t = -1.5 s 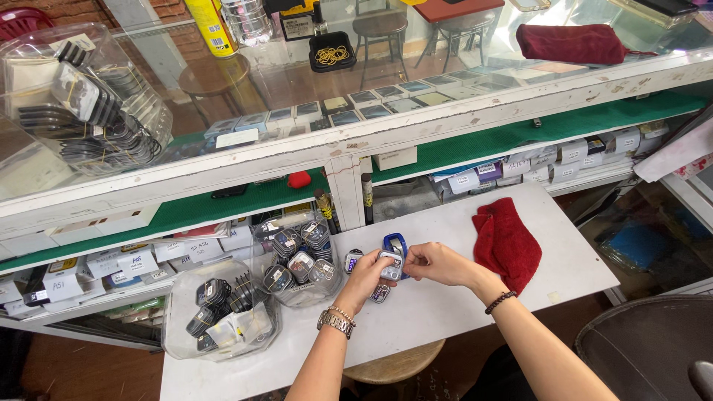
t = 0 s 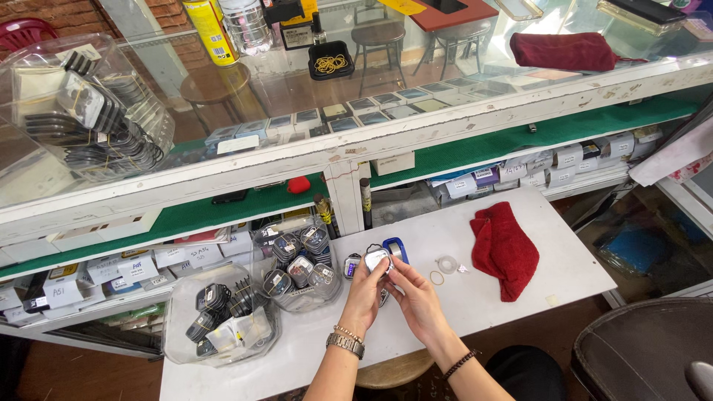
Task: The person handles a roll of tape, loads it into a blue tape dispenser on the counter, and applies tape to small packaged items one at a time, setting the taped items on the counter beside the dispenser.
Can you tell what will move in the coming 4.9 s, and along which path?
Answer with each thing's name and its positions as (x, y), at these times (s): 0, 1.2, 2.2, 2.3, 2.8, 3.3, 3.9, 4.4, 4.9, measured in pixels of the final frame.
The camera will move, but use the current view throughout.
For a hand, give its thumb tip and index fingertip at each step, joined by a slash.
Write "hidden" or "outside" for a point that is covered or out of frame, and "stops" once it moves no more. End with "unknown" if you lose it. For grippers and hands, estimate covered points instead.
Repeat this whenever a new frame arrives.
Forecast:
left hand: (385, 261)/(384, 254) (371, 254)/(390, 257) (387, 252)/(392, 252) (387, 251)/(393, 252) (387, 251)/(392, 251) (383, 263)/(391, 260) (385, 266)/(388, 257) stops
right hand: (396, 274)/(389, 261) (404, 268)/(397, 258) (401, 265)/(405, 272) (403, 269)/(406, 277) (398, 268)/(400, 282) (406, 273)/(403, 275) (399, 273)/(404, 276) (398, 270)/(403, 274) (393, 270)/(399, 269)

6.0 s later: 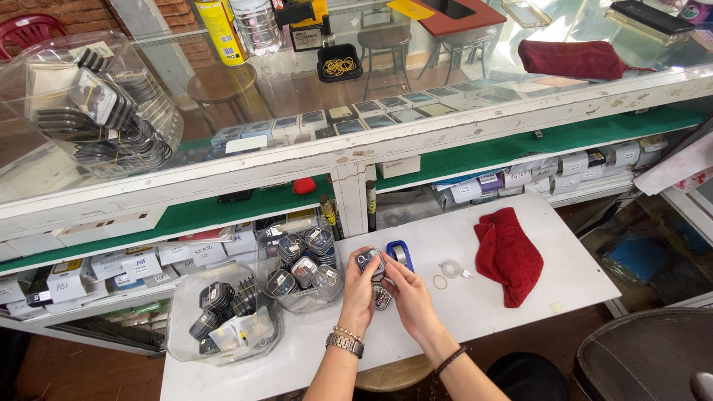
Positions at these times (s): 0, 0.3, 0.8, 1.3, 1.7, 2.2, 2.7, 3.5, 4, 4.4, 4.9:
small clear lens protector case: (371, 264) (365, 261) (383, 281) (406, 314) stops
small clear lens protector case: (381, 297) (381, 297) (379, 296) (376, 295) (373, 293) (402, 298) (401, 297) (395, 286) (395, 268) stops
left hand: (375, 257)/(371, 249) (370, 253)/(371, 250) (393, 289)/(389, 274) (389, 295)/(360, 289) (382, 292)/(368, 284) (412, 306)/(404, 291) (406, 309)/(401, 297) (406, 286)/(403, 277) (398, 275)/(402, 259) stops
right hand: (390, 267)/(381, 254) (383, 262)/(375, 256) (395, 277)/(394, 256) (406, 316)/(422, 314) (407, 264)/(415, 264) (400, 259)/(408, 269) (407, 271)/(409, 277) (417, 273)/(416, 277) (419, 272)/(416, 270) (420, 262)/(419, 259) (414, 269)/(417, 255)

